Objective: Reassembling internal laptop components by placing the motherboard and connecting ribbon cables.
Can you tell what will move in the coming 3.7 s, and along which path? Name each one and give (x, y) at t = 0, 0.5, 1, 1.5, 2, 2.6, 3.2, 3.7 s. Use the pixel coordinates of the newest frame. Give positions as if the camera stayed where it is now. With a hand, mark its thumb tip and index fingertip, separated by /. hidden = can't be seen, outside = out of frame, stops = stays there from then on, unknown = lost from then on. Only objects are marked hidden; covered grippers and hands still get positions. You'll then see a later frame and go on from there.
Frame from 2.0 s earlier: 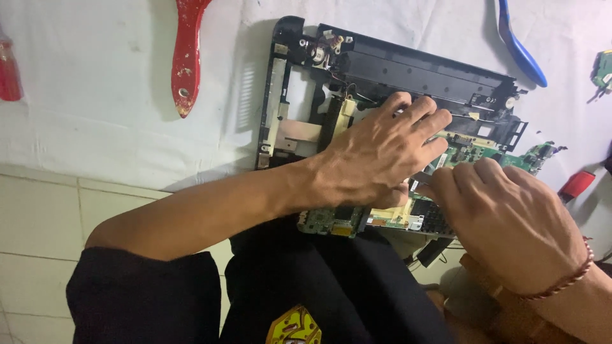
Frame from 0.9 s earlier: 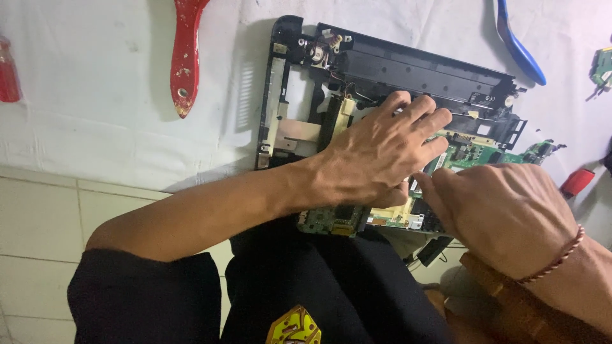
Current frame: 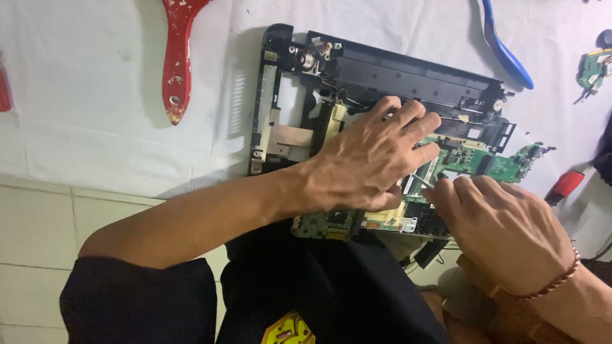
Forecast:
small flat silver metal tool: (427, 184) (422, 185) (418, 177) (417, 176) (453, 171) (472, 157) (462, 144) (472, 146)
left hand: (397, 200)/(424, 145) (400, 202)/(426, 146) (397, 178)/(420, 149) (396, 177)/(425, 146) (399, 194)/(427, 148) (474, 156)/(479, 153) (476, 132)/(479, 128) (481, 127)/(482, 133)
right hand: (461, 199)/(449, 198) (436, 206)/(446, 207) (417, 187)/(456, 220) (413, 186)/(450, 216) (467, 182)/(480, 210) (491, 168)/(447, 184) (487, 157)/(435, 190) (480, 156)/(431, 182)

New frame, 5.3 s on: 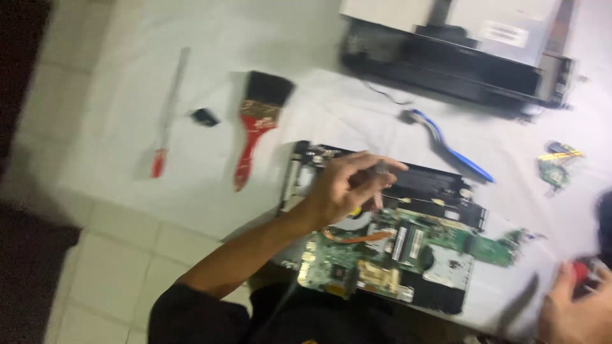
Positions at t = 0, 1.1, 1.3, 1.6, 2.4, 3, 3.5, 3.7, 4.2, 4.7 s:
short screwdriver with red and black handle: (577, 275) (427, 199) (423, 196) (420, 186) (496, 175) (501, 175) (494, 175) (493, 175) (498, 179) (498, 179)
small flat silver metal tool: (381, 172) (384, 176) (383, 172) (377, 166) (381, 172) (380, 183) (381, 178) (382, 178) (398, 194) (396, 194)
left hand: (389, 181)/(401, 171) (390, 177)/(393, 181) (390, 172)/(394, 176) (381, 170)/(390, 161) (383, 181)/(395, 165) (391, 190)/(398, 184) (391, 182)/(392, 178) (390, 181)/(388, 178) (399, 197)/(402, 196) (399, 193)/(399, 189)
right hand: (565, 265)/(589, 264) (432, 208)/(431, 209) (426, 203)/(427, 205) (413, 187)/(411, 180) (485, 169)/(489, 158) (494, 166)/(494, 161) (501, 166)/(502, 163) (478, 166)/(484, 163) (406, 192)/(409, 186) (556, 236)/(568, 234)

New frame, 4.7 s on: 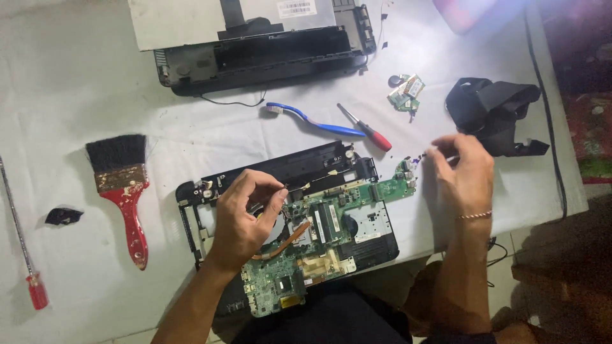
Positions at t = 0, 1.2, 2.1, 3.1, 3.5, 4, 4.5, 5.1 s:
small flat silver metal tool: (280, 192) (270, 194) (285, 203) (289, 205) (289, 202) (286, 200) (287, 195) (282, 194)
left hand: (281, 190)/(280, 187) (275, 196)/(274, 194) (289, 208)/(281, 204) (285, 209)/(287, 205) (287, 207)/(287, 204) (284, 206)/(284, 200) (285, 201)/(288, 193) (279, 201)/(281, 193)
right hand: (429, 150)/(434, 144) (429, 146)/(437, 147) (295, 196)/(307, 188) (298, 197)/(293, 198) (297, 195)/(289, 197) (299, 194)/(288, 195) (296, 192)/(285, 186) (288, 192)/(281, 191)

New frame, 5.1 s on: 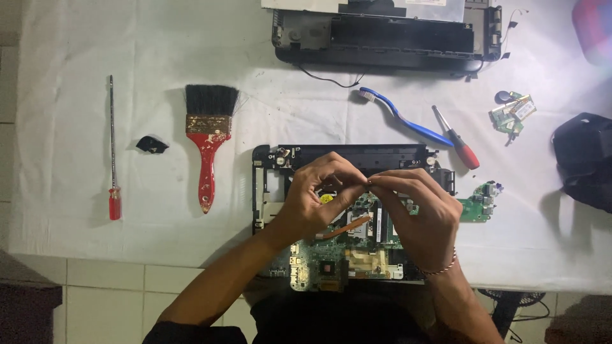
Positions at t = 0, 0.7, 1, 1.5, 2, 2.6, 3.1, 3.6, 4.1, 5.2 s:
small flat silver metal tool: (368, 183) (364, 179) (360, 175) (357, 153) (371, 146) (364, 150) (364, 151) (365, 151) (366, 149) (372, 145)
left hand: (363, 188)/(367, 180) (363, 185)/(365, 176) (351, 179)/(358, 174) (355, 155)/(356, 152) (373, 149)/(378, 143) (360, 155)/(366, 151) (362, 156)/(365, 151) (360, 154)/(363, 151) (361, 150)/(363, 147) (367, 146)/(373, 142)
right hand: (373, 182)/(370, 179) (372, 182)/(369, 178) (369, 180)/(366, 171) (370, 153)/(364, 151) (380, 150)/(377, 145) (378, 152)/(373, 153) (370, 152)/(368, 150) (373, 151)/(373, 147) (375, 147)/(372, 145) (375, 146)/(375, 148)

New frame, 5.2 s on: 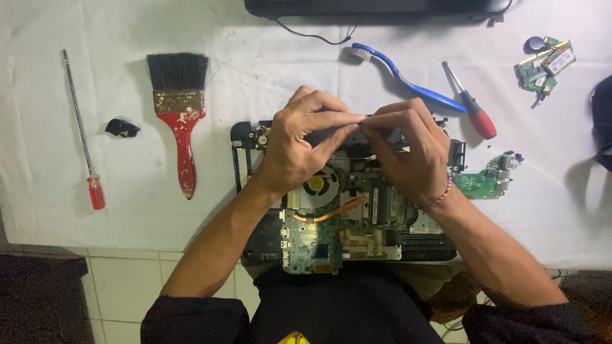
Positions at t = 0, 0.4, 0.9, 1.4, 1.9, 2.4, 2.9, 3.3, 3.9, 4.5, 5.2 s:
small flat silver metal tool: (363, 121) (363, 124) (359, 126) (360, 130) (362, 129) (365, 128) (366, 130) (363, 135) (365, 136) (373, 134) (364, 147)
left hand: (356, 125)/(363, 120) (360, 129)/(364, 119) (352, 126)/(353, 117) (350, 133)/(357, 137) (352, 130)/(357, 139) (355, 128)/(362, 136) (354, 129)/(364, 133) (360, 139)/(357, 145) (358, 139)/(357, 152) (358, 131)/(362, 133) (359, 151)/(362, 148)
right hand: (368, 122)/(368, 123) (366, 123)/(372, 119) (361, 134)/(362, 124) (367, 137)/(364, 129) (368, 136)/(361, 133) (370, 135)/(363, 137) (361, 139)/(363, 135) (361, 143)/(361, 143) (362, 145)/(357, 141) (363, 141)/(364, 127) (373, 136)/(362, 146)

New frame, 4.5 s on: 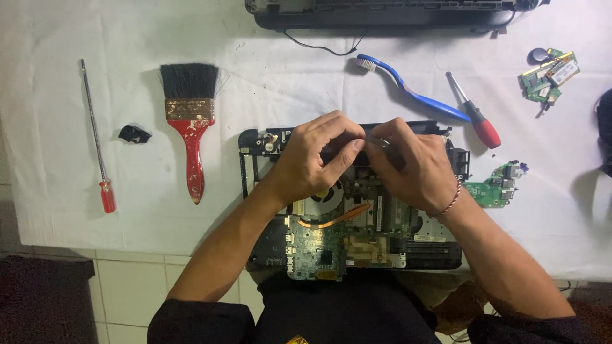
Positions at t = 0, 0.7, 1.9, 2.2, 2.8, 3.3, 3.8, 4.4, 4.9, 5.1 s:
small flat silver metal tool: (379, 142) (369, 155) (366, 154) (365, 151) (376, 146) (372, 142) (367, 137) (411, 123) (405, 114) (379, 134)
left hand: (364, 140)/(367, 141) (364, 159)/(367, 156) (358, 152)/(366, 162) (358, 151)/(365, 151) (357, 132)/(364, 128) (362, 133)/(363, 129) (362, 133)/(360, 131) (329, 116)/(328, 119) (341, 122)/(344, 111) (362, 135)/(368, 126)
right hand: (369, 149)/(369, 135) (379, 145)/(367, 154) (373, 153)/(366, 160) (372, 148)/(364, 156) (368, 148)/(368, 139) (367, 143)/(369, 137) (365, 145)/(366, 126) (397, 123)/(402, 109) (393, 125)/(396, 110) (378, 146)/(375, 146)

